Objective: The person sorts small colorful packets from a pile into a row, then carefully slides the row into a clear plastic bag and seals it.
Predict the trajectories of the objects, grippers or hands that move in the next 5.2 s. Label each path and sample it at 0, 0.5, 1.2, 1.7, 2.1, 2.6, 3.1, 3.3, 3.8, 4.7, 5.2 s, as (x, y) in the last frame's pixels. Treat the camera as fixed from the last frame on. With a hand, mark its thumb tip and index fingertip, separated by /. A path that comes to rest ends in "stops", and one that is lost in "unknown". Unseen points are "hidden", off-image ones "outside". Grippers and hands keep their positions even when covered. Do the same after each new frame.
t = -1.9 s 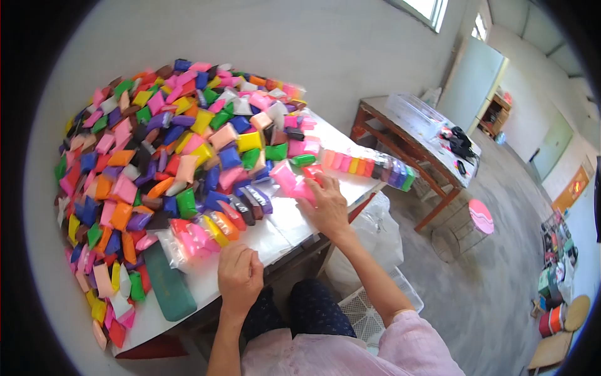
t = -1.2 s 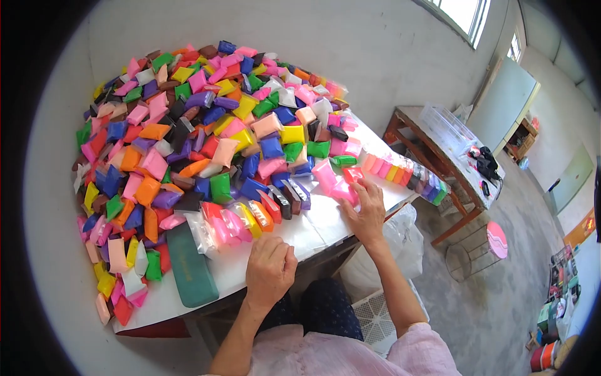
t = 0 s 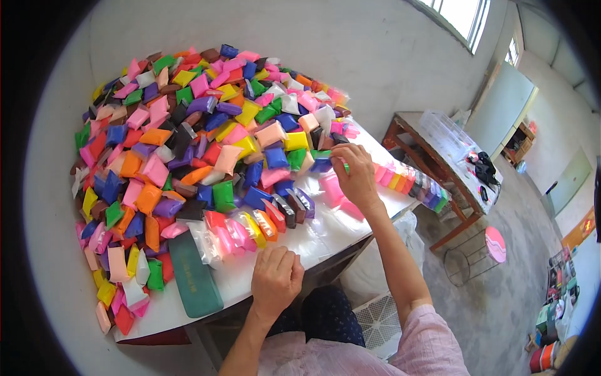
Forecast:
blue packet: (322, 164) (321, 244) (315, 252) (312, 251) (314, 253) (325, 259) (334, 259) (337, 258) (340, 203) (313, 196) (313, 198)
left hand: (295, 259)/(292, 257) (308, 267)/(300, 252) (311, 268)/(304, 268) (307, 269)/(301, 267) (306, 273)/(302, 275) (311, 283)/(311, 279) (328, 269)/(318, 264) (325, 265)/(315, 268) (308, 254)/(302, 257) (303, 255)/(299, 260) (301, 253)/(299, 259)
right hand: (334, 160)/(334, 157) (333, 227)/(330, 233) (322, 269)/(333, 262) (323, 268)/(332, 265) (326, 269)/(331, 267) (322, 264)/(336, 244) (330, 272)/(343, 241) (333, 270)/(343, 244) (339, 219)/(342, 196) (327, 206)/(317, 177) (317, 169)/(308, 158)

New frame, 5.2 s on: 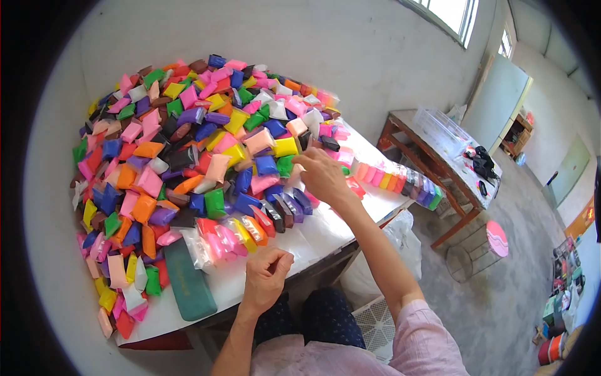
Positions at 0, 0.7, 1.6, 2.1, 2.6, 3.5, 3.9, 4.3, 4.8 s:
green packet: (285, 165) (314, 232) (299, 249) (300, 248) (300, 251) (318, 274) stops
left hand: (289, 256)/(288, 262) (292, 260)/(287, 250) (296, 267)/(288, 263) (296, 263)/(290, 263) (295, 265)/(288, 269) (298, 284)/(297, 279) (303, 286)/(300, 283) stops
right hand: (304, 173)/(295, 162) (319, 219)/(320, 213) (315, 261)/(320, 257) (313, 260)/(320, 257) (314, 265)/(321, 266) (322, 261)/(321, 257) (318, 255)/(321, 254) (323, 247)/(320, 249) (327, 251)/(327, 257)

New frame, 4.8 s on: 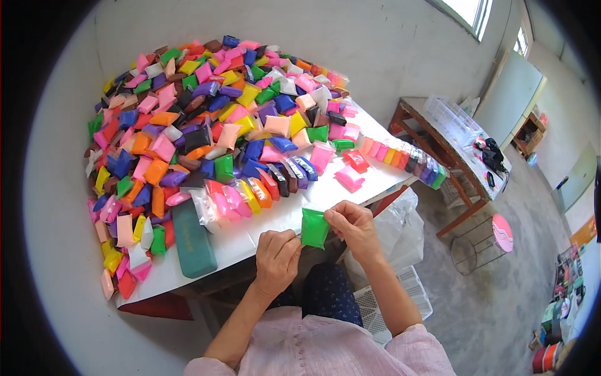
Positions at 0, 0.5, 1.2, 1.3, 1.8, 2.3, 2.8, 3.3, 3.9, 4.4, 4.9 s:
green packet: (315, 228) (330, 215) (323, 154) (320, 154) (316, 161) stops
left hand: (302, 243)/(298, 242) (311, 234)/(312, 228) (293, 219)/(293, 211) (292, 218)/(292, 212) (293, 220)/(292, 213) (293, 221)/(292, 215) (296, 231)/(295, 224) (282, 222)/(278, 215) (280, 219)/(276, 215) (259, 250)/(261, 239) (284, 257)/(284, 244)
right hand: (326, 211)/(326, 219) (322, 216)/(339, 196) (327, 164)/(320, 145) (324, 163)/(318, 145) (323, 172)/(311, 149) (326, 174)/(316, 146) (342, 199)/(340, 175) (311, 203)/(308, 197) (296, 200)/(293, 195) (331, 193)/(329, 180) (348, 218)/(347, 206)

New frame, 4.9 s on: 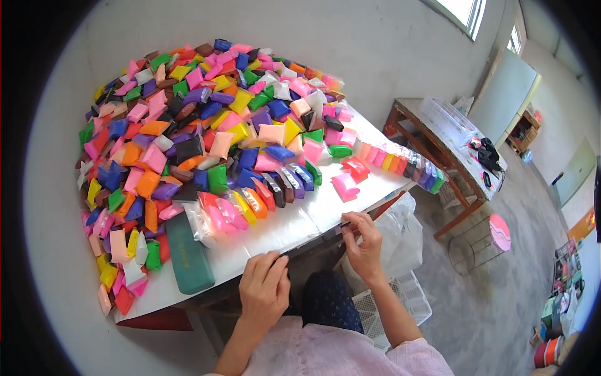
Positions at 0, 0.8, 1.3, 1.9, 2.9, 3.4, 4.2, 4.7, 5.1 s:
clear plastic bag: hidden hidden hidden hidden hidden hidden (394, 267) (365, 283) (355, 274)
large white plastic bag: (393, 237) (393, 237) (393, 237) (400, 238) (409, 246) (397, 251) stops
left hand: (283, 272)/(283, 259) (297, 248)/(298, 229) (297, 250)/(300, 230) (381, 268)/(374, 257) (388, 290)/(387, 285) (380, 301)/(381, 295) (351, 260)/(371, 262) (325, 288)/(320, 247) (313, 292)/(305, 247)
right hand: (347, 228)/(346, 216) (339, 256)/(338, 248) (381, 269)/(382, 264) (399, 258)/(405, 255) (398, 274)/(401, 266) (392, 269)/(393, 268) (412, 326)/(412, 321) (419, 304)/(420, 305) (403, 297)/(411, 285)

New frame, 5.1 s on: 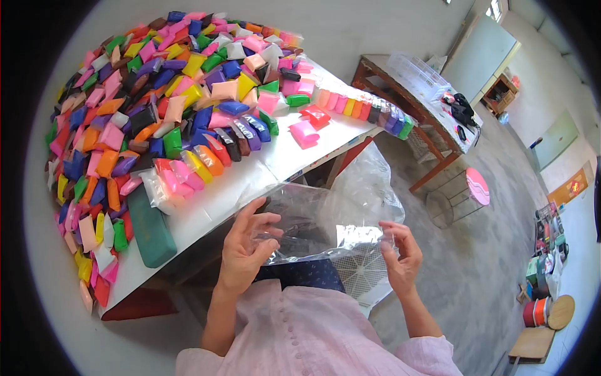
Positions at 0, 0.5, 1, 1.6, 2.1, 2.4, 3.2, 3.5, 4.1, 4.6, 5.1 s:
clear plastic bag: (319, 224) (322, 221) (326, 208) (264, 179) (249, 172) (249, 190) (241, 180) (241, 176) (252, 182) (251, 188) (240, 196)
left hand: (275, 246)/(262, 198) (269, 258)/(269, 226) (257, 239)/(255, 215) (218, 211)/(215, 178) (205, 215)/(199, 185) (197, 218)/(190, 190) (277, 172)/(277, 164) (279, 169)/(282, 158) (268, 178)/(276, 162) (282, 181)/(288, 155) (287, 188)/(285, 158)
right hand: (378, 247)/(384, 233) (395, 198)/(391, 200) (406, 185)/(408, 182) (302, 194)/(307, 184) (271, 179)/(278, 168) (282, 172)/(285, 168) (306, 162)/(295, 148) (316, 147)/(313, 136) (303, 150)/(307, 143) (300, 152)/(306, 150) (269, 126)/(263, 93)

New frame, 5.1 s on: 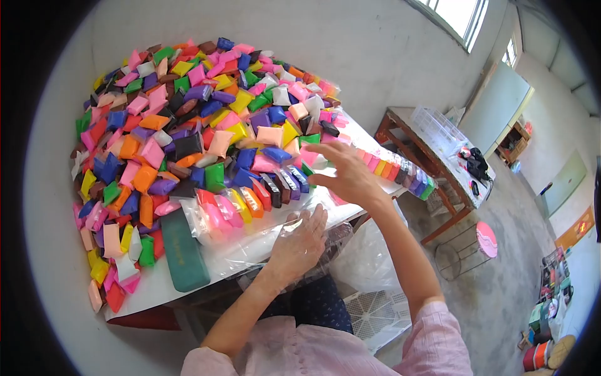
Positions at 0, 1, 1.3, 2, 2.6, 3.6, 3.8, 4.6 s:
blue packet: (299, 179) (304, 171) (315, 169) (382, 235) (329, 239) (315, 198) (310, 197) (316, 193)
green packet: (308, 171) hidden hidden (372, 234) (318, 243) (318, 189) (315, 188) (323, 186)
purple packet: (290, 184) (298, 178) (310, 179) (390, 241) (342, 246) (313, 208) (308, 208) (310, 202)
clear plastic bag: (277, 240) (269, 241) (273, 239) (278, 233) (271, 224) (275, 226) (271, 226) (285, 231)
left hand: (322, 239)/(324, 212) (321, 235)/(320, 209) (320, 233)/(318, 207) (328, 225)/(328, 203) (310, 228)/(320, 210) (297, 233)/(297, 224) (296, 230)/(296, 219) (302, 219)/(299, 205)
right hand: (315, 182)/(313, 151) (299, 186)/(297, 160) (310, 183)/(319, 155) (384, 244)/(390, 214) (345, 242)/(336, 220) (306, 212)/(329, 193) (303, 212)/(328, 192) (313, 213)/(327, 205)

